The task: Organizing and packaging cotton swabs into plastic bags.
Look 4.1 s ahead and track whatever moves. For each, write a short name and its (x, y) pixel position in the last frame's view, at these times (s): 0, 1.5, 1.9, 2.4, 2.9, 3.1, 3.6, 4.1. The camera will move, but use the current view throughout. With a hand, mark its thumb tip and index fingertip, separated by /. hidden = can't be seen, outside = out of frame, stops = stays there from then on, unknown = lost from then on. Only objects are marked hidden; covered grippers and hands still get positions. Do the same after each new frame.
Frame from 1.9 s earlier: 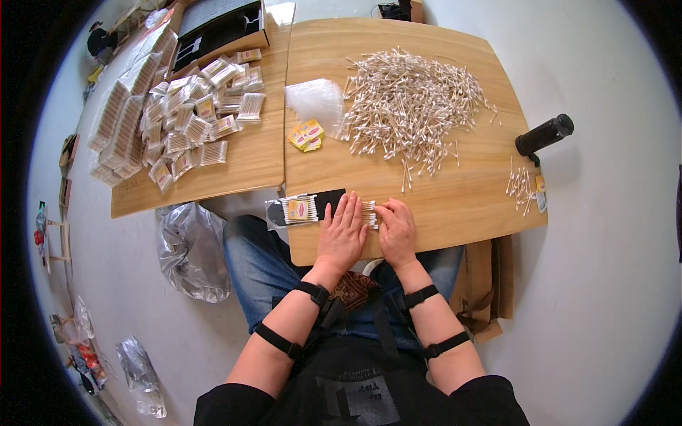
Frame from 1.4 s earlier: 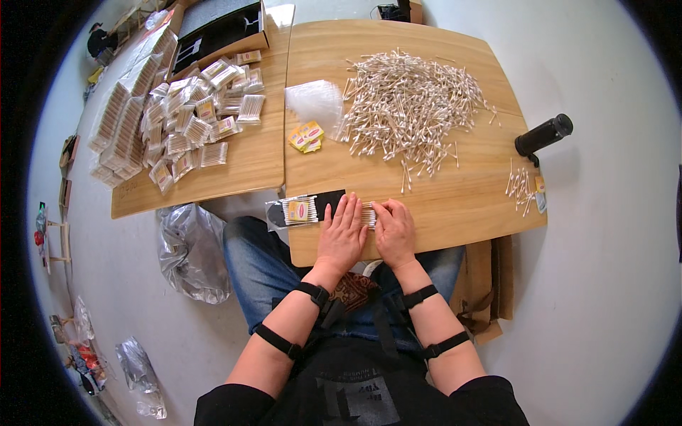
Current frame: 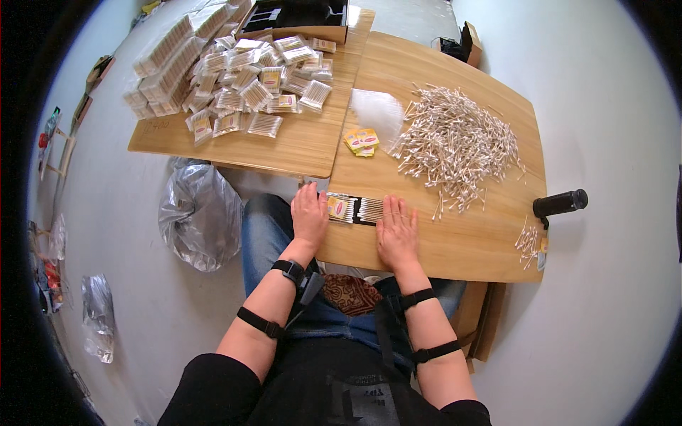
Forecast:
row of cotton swabs: (372, 210) (356, 209) (355, 209) (353, 209) (353, 210) (352, 211) (346, 210) (345, 210)
left hand: (323, 195)/(314, 182) (308, 182)/(305, 181) (320, 185)/(317, 198) (317, 186)/(315, 201) (318, 188)/(316, 201) (317, 188)/(314, 202) (308, 188)/(312, 199) (307, 195)/(311, 204)
right hand: (379, 221)/(389, 198) (370, 228)/(387, 200) (349, 225)/(371, 196) (349, 239)/(365, 207) (352, 237)/(370, 206) (348, 230)/(370, 199) (346, 223)/(368, 194) (347, 225)/(363, 196)

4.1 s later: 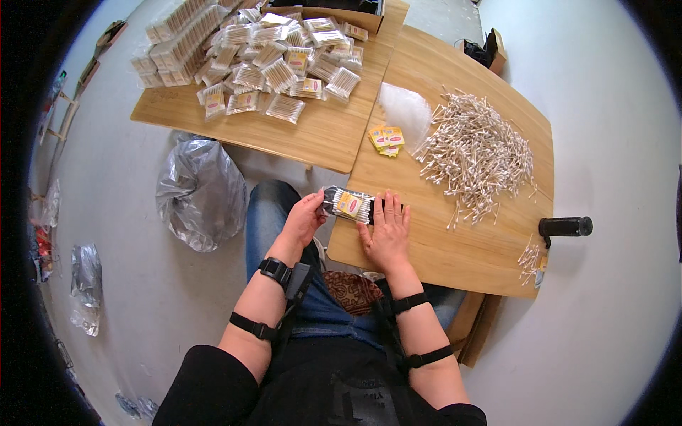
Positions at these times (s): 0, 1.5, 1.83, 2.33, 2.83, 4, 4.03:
single cotton swab: hidden hidden hidden (369, 210) (389, 208) hidden hidden
left hand: (321, 188)/(324, 197) (331, 196)/(327, 210) (332, 197)/(328, 210) (340, 196)/(337, 202) (342, 199)/(338, 201) (330, 179)/(331, 193) (332, 179)/(332, 194)
right hand: (360, 224)/(380, 196) (356, 231)/(380, 203) (365, 227)/(378, 205) (379, 214)/(381, 213) (405, 217)/(406, 216) (366, 221)/(385, 196) (364, 222)/(385, 196)

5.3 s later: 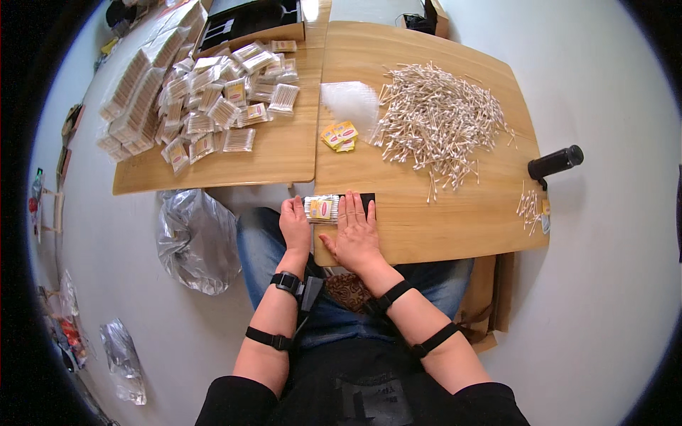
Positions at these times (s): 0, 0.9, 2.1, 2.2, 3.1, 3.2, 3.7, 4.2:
left hand: (297, 196)/(299, 204) (341, 211)/(334, 192) (385, 225)/(385, 207) stops
right hand: (322, 235)/(345, 197) (416, 194)/(435, 185) (409, 186)/(414, 184) (406, 196)/(411, 194) (419, 186)/(423, 180) (415, 192)/(418, 188) (416, 171)/(426, 167) (409, 200)/(411, 198)

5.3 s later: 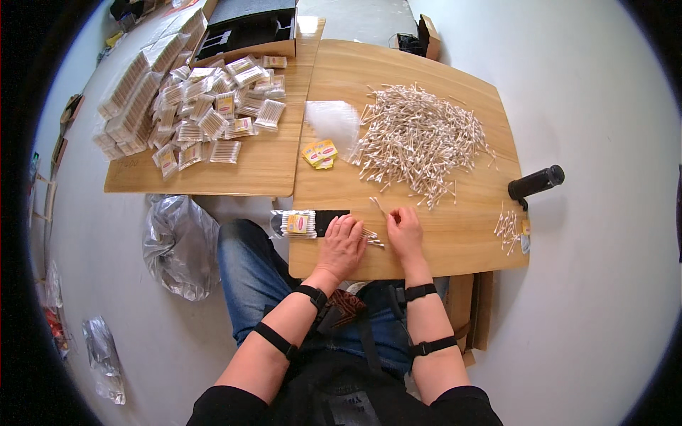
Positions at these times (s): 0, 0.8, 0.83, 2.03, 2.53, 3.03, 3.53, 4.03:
right hand: (388, 218)/(392, 216) (396, 209)/(396, 205) (397, 209)/(397, 205) (389, 208)/(393, 206) (380, 219)/(379, 216) (375, 209)/(375, 203) (384, 207)/(384, 205) (378, 190)/(380, 182)

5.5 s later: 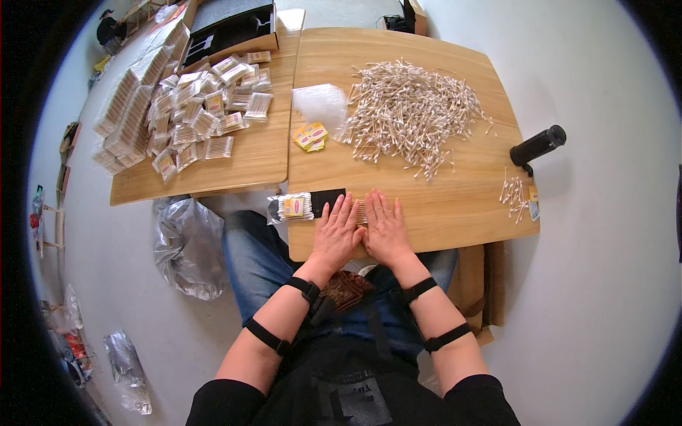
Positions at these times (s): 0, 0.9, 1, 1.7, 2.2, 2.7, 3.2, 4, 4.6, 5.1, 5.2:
right hand: (361, 229)/(370, 197) (361, 228)/(368, 198) (362, 227)/(369, 197) (386, 224)/(380, 223) (385, 224)/(378, 221) (385, 224)/(377, 218) (383, 223)/(376, 214) (381, 219)/(378, 205) (378, 213)/(374, 201) (375, 214)/(376, 192) (369, 228)/(373, 202)

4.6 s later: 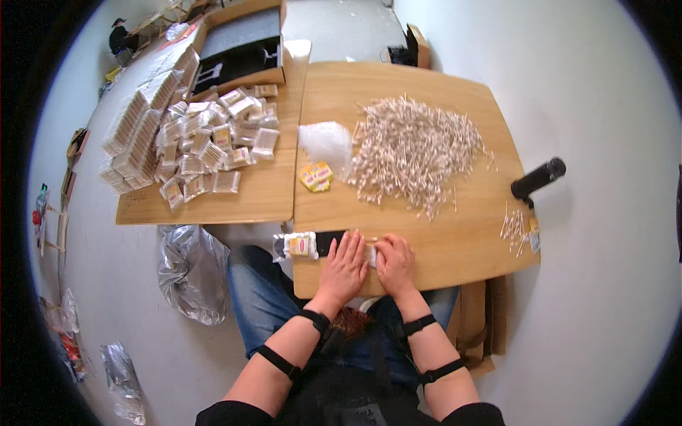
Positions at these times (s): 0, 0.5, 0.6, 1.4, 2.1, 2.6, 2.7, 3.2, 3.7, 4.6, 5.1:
clear plastic swab bag with yellow label: (297, 245) (297, 245) (297, 245) (304, 246) (309, 245) (311, 244) (310, 244) (302, 246) (302, 245) (296, 247) (296, 247)
row of cotton swabs: (370, 253) (373, 254) (370, 254) (362, 250) (345, 246) (326, 242) (324, 243) (324, 244) (315, 244) hidden hidden
left hand: (366, 263)/(361, 237) (369, 264)/(365, 240) (367, 265)/(364, 241) (301, 239)/(294, 226) (297, 232)/(293, 233) (296, 230)/(294, 233) (297, 231)/(294, 234) (282, 230)/(282, 241) (285, 227)/(285, 239) (362, 258)/(363, 239) (368, 263)/(368, 238)
right hand: (381, 253)/(377, 241) (378, 253)/(379, 232) (372, 267)/(376, 242) (371, 263)/(376, 237) (356, 257)/(359, 231) (327, 253)/(329, 228) (326, 254)/(328, 229) (330, 260)/(341, 228) (308, 262)/(322, 228) (370, 264)/(372, 243) (401, 226)/(417, 206)

